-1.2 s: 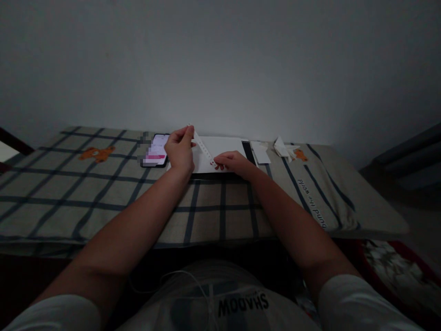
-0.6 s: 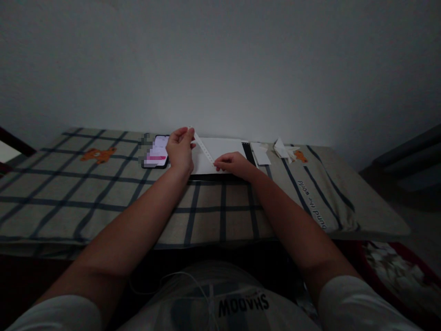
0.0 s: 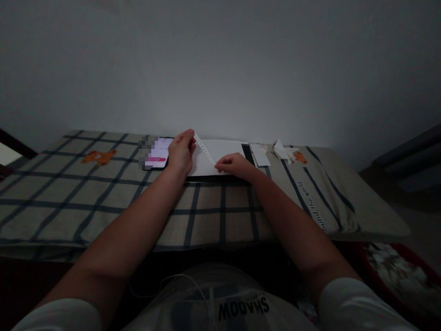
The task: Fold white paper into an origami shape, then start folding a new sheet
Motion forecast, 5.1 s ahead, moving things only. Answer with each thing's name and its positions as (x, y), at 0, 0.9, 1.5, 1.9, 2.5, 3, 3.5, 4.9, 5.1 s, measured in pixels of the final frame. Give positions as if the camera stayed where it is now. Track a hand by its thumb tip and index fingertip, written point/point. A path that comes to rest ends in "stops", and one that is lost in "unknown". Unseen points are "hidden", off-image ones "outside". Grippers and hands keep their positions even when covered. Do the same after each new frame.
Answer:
perforated white paper strip: (205, 152) (209, 156) (216, 162) (223, 146) (222, 148) (220, 151) (222, 155) stops
left hand: (193, 130)/(191, 133) (202, 133)/(197, 130) (210, 138)/(206, 134) (222, 150)/(219, 153) (224, 154)/(220, 154) (221, 153)/(220, 155) (222, 149)/(220, 154) (222, 150)/(219, 148) (221, 150)/(218, 148)
right hand: (215, 167)/(218, 172) (217, 160)/(217, 166) (214, 161)/(215, 165) (222, 148)/(221, 151) (221, 150)/(222, 153) (221, 152)/(222, 149) (222, 153)/(222, 151) (219, 155)/(221, 157) (220, 154)/(221, 155)

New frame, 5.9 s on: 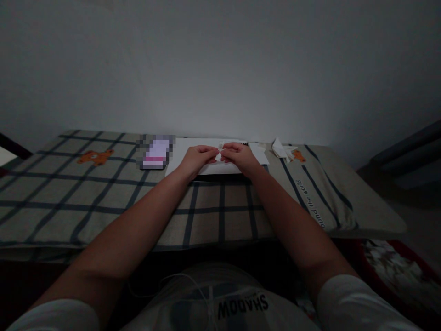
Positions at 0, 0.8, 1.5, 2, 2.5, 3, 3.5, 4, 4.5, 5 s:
left hand: (221, 152)/(218, 152) (221, 152)/(219, 153) (222, 151)/(218, 148) (223, 153)/(219, 152) (222, 153)/(219, 152) (220, 156)/(218, 157) stops

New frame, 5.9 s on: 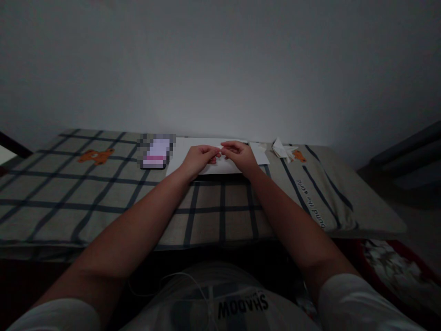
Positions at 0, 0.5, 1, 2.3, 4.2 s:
perforated white paper strip: (220, 152) (220, 154) (221, 154) (258, 148) hidden
white paper sheets: (209, 157) (209, 157) (209, 157) (209, 157) (215, 142)
left hand: (222, 149)/(220, 154) (220, 153)/(220, 154) (221, 152)/(221, 153) (225, 173)/(224, 167) (212, 143)/(182, 115)
right hand: (220, 151)/(219, 147) (220, 153)/(221, 155) (220, 151)/(221, 153) (260, 152)/(256, 151) (237, 135)/(234, 136)

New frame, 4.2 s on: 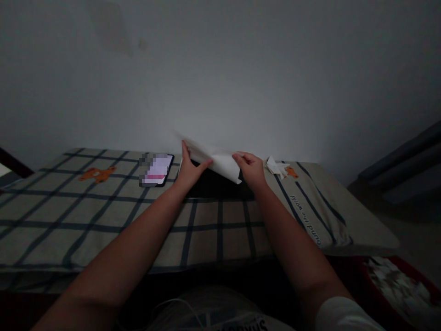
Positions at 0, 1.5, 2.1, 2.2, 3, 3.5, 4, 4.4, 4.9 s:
white paper sheets: (214, 162) (213, 172) (208, 170) (210, 173) (214, 170) (215, 173) stops
left hand: (211, 162)/(184, 138) (191, 151)/(203, 156) (176, 145)/(198, 148) (179, 145)/(199, 148) (209, 162)/(204, 157) (206, 167)/(205, 158) (208, 162)/(209, 164) (210, 167)/(208, 164) (205, 160)/(204, 164)
right hand: (234, 156)/(232, 156) (237, 158)/(234, 161) (238, 160)/(236, 165) (235, 162)/(234, 164) (226, 166)/(225, 166) (226, 167)/(226, 166) (229, 166)/(228, 169) (229, 164)/(231, 168) (231, 161)/(234, 172)

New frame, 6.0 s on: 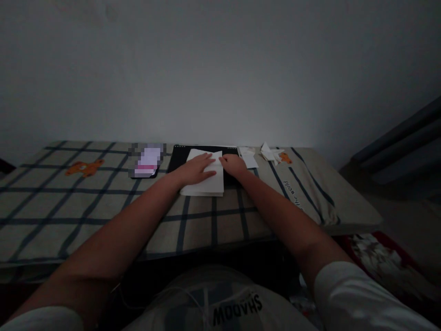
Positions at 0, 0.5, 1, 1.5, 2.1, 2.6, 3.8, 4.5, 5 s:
right hand: (220, 158)/(222, 165) (224, 159)/(224, 158) stops

